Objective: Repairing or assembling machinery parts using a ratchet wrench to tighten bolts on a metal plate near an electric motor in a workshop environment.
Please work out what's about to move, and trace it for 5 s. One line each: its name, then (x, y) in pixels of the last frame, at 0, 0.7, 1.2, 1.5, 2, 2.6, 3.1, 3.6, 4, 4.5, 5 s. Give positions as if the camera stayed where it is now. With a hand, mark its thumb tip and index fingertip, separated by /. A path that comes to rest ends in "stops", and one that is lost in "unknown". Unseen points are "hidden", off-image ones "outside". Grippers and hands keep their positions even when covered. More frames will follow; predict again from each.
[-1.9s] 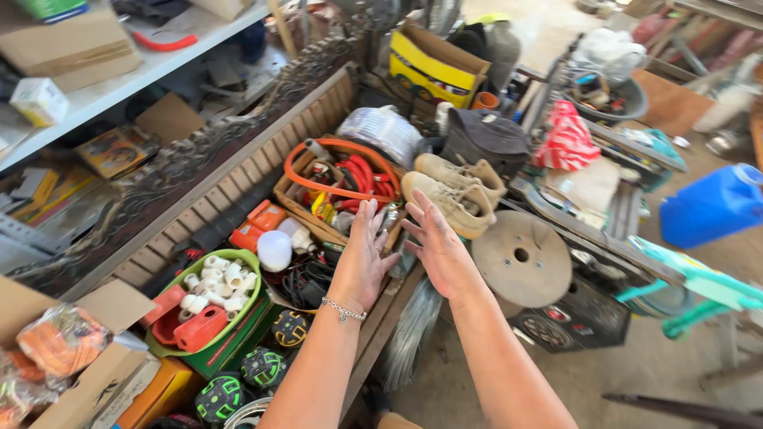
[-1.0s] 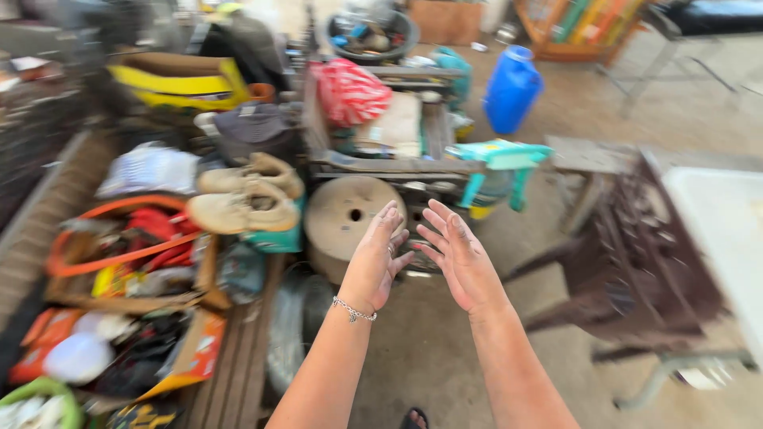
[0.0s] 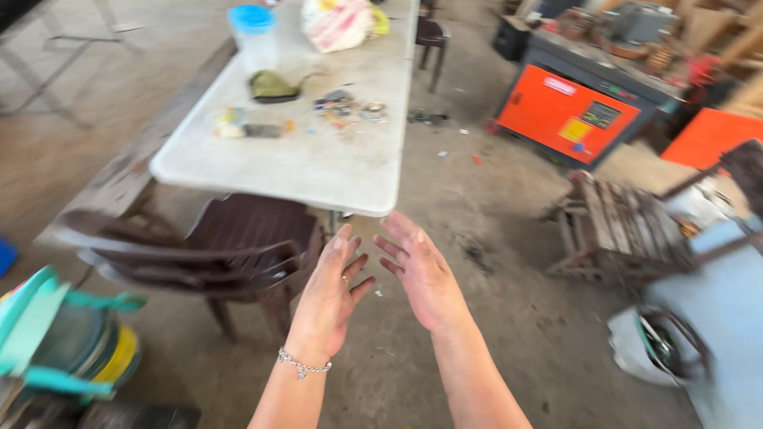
left hand: (337, 242)/(346, 230) (561, 151)/(552, 153) (634, 137)/(623, 146) (656, 118)/(649, 130) (707, 116)/(700, 133) outside outside outside/(747, 280) (686, 306)/(673, 304) (643, 316)/(641, 310) (644, 327)/(641, 319)
right hand: (423, 234)/(394, 216) (615, 161)/(583, 154) (687, 153)/(659, 152) (701, 132)/(678, 135) (753, 135)/(733, 142) outside outside outside (703, 360)/(701, 371) (661, 382)/(676, 401) (669, 393)/(677, 406)

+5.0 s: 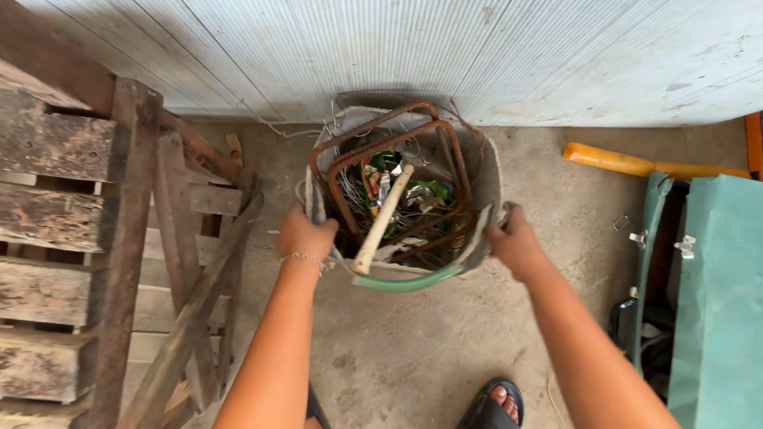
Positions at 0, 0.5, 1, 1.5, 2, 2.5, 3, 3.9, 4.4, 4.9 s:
grey scrap bag with green handle: (403, 193) (420, 198) (420, 198) (420, 198) (420, 198) (420, 198) (420, 198) (418, 198) (433, 199) (430, 200)
crumpled green and silver wrappers: (384, 174) (384, 174) (400, 189) (387, 149) (374, 140) (401, 133) (385, 130) (365, 151) (397, 135) (397, 131)
short white pipe: (384, 218) (384, 218) (384, 218) (416, 200) (417, 162) stops
left hand: (333, 222)/(310, 209) (364, 194)/(360, 192) (384, 212)/(392, 199) (361, 153)/(387, 132) (394, 144)/(371, 143) (430, 176)/(410, 122) (386, 137)/(383, 115) (373, 193)/(349, 142) (385, 153)/(395, 127) (386, 156)/(396, 109)
right hand: (486, 226)/(502, 205) (519, 205)/(534, 175) (438, 207)/(433, 178) (440, 194)/(447, 167) (447, 175)/(452, 170) (414, 149)/(418, 138) (449, 149)/(446, 134) (447, 162)/(477, 111) (499, 153)/(507, 130) (506, 172)/(523, 125)

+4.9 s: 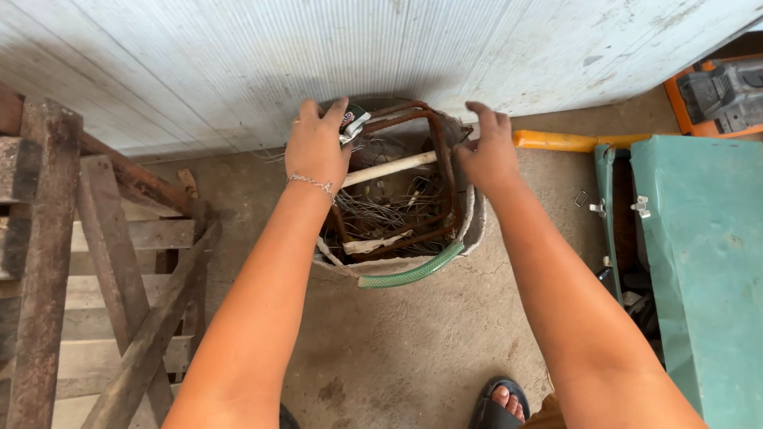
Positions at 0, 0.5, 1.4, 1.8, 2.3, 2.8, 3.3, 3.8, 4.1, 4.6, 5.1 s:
grey scrap bag with green handle: (399, 197) (360, 173) stops
crumpled green and silver wrappers: (352, 124) (465, 180) (597, 271) (612, 269) (630, 248) (579, 246) (596, 246) (611, 251) (652, 260) hidden hidden
teal metal toolbox: (697, 274) (697, 274) outside outside outside (760, 280) (748, 276) (762, 277) outside outside outside
left hand: (345, 150)/(346, 101) (486, 181)/(472, 174) (606, 253)/(601, 246) (627, 245)/(625, 233) (645, 223)/(640, 207) (596, 227)/(582, 221) (620, 233)/(608, 229) (635, 232)/(624, 225) (680, 247)/(657, 226) (674, 242)/(756, 245) (676, 263)/(742, 263)
right hand: (463, 151)/(469, 104) (509, 142)/(510, 127) (659, 267)/(708, 208) (705, 268)/(753, 202) (698, 268)/(738, 211) (580, 292)/(631, 248) (609, 305)/(615, 264) (618, 301)/(625, 263) (658, 303)/(679, 279) (679, 331)/(735, 292) (696, 383)/outside

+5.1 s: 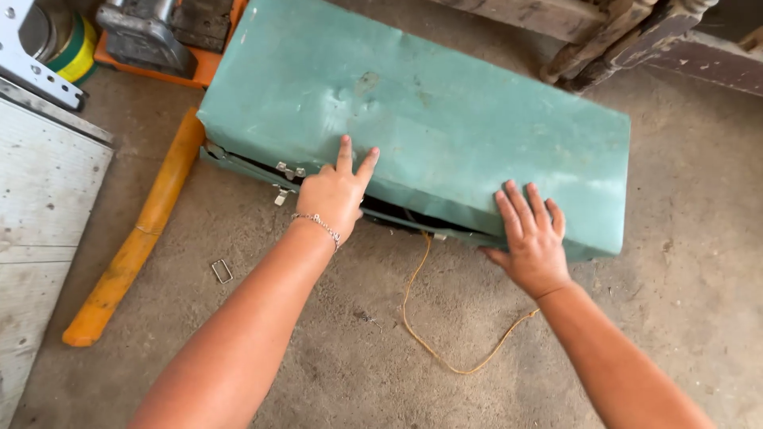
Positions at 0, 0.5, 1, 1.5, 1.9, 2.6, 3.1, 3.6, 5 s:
teal metal toolbox: (417, 129) (430, 102) (421, 87) (421, 87) (421, 87) (421, 87) (421, 87) (421, 87) hidden
orange plastic tube: (143, 232) (143, 232) (162, 205) (181, 191) (248, 215) hidden hidden hidden hidden
left hand: (351, 210)/(375, 149) (375, 183)/(393, 130) (165, 235)/(151, 204) (153, 281)/(134, 273) (164, 391)/(161, 370) unknown
right hand: (481, 255)/(501, 192) (510, 213)/(520, 151) (426, 234)/(448, 152) (264, 288)/(242, 260) (148, 270)/(219, 196) unknown

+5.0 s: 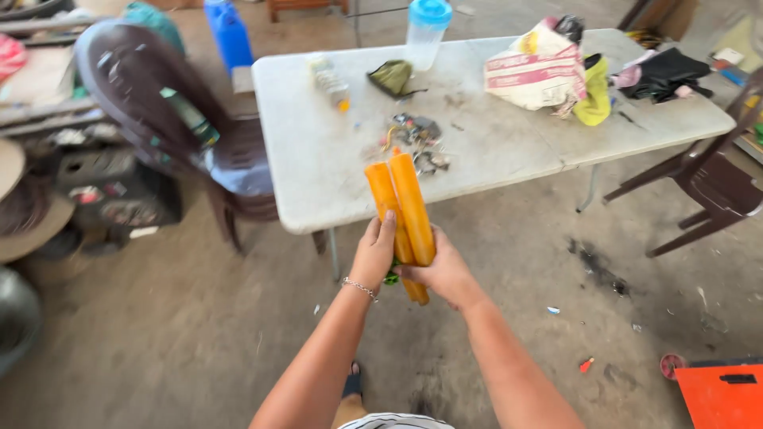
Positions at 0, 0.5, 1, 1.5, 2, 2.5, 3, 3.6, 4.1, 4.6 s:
crumpled green and silver wrappers: (391, 276) (481, 180) (537, 113) (578, 65) (579, 15) hidden hidden hidden hidden hidden
orange plastic tube: (401, 220) (516, 156) (589, 112) (609, 35) outside (522, 47) (522, 54) (521, 62) (539, 51) (517, 43)
white and pink printed woven sack: (534, 72) (534, 72) (534, 72) (534, 72) (538, 72) (546, 61) (562, 40) (532, 64) (542, 61) (525, 73)
yellow-green cloth with black trim: (594, 92) (594, 92) (594, 92) (594, 92) (594, 92) (594, 92) (594, 92) (594, 92) (594, 92) (604, 76)
left hand: (389, 214)/(397, 212) (478, 140)/(473, 153) (560, 114)/(575, 122) (569, 49)/(568, 38) (554, 44)/(545, 48) (535, 23)/(521, 7) (574, 9)/outside (564, 60)/(557, 48) (574, 65)/(566, 55) (577, 78)/(578, 72)
right hand: (397, 267)/(417, 220) (499, 180)/(512, 168) (595, 117)/(586, 114) (598, 53)/(601, 48) (594, 15)/(600, 4) (553, 49)/(549, 35) (524, 50)/(514, 47) (542, 56)/(535, 57) (576, 33)/(564, 27) (594, 88)/(600, 62)

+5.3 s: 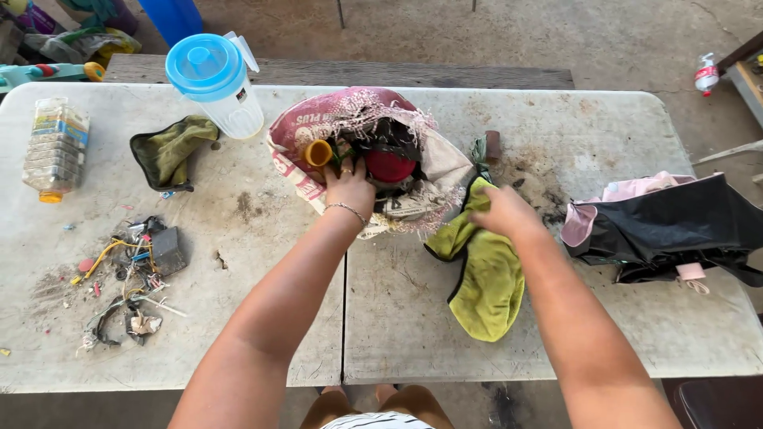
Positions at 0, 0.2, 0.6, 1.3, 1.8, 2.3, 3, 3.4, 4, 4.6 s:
white and pink printed woven sack: (367, 161) (366, 166) (365, 174) (380, 174) (395, 158) (400, 144) (400, 144) (400, 144) (400, 144) hidden
yellow-green cloth with black trim: (483, 268) (458, 243) (458, 243) (458, 243) (458, 243) (458, 243) (458, 243) (458, 243) hidden hidden
grey-green folded bundle: (479, 153) (479, 153) (472, 149) (388, 72) (309, 156) (312, 121) (311, 133) (284, 165) (284, 165) hidden
left hand: (366, 194)/(365, 191) (372, 197)/(375, 198) (368, 192)/(372, 190) (359, 207)/(381, 186) (297, 200)/(288, 186) (271, 231)/(267, 217) (227, 276)/(223, 262) (182, 297)/(173, 278) outside outside
right hand: (473, 224)/(482, 196) (468, 169)/(470, 159) (467, 169)/(469, 170) (399, 112)/(412, 94) (332, 172)/(335, 158) (339, 151)/(332, 142) (338, 156)/(342, 145) (300, 174)/(301, 161) outside outside

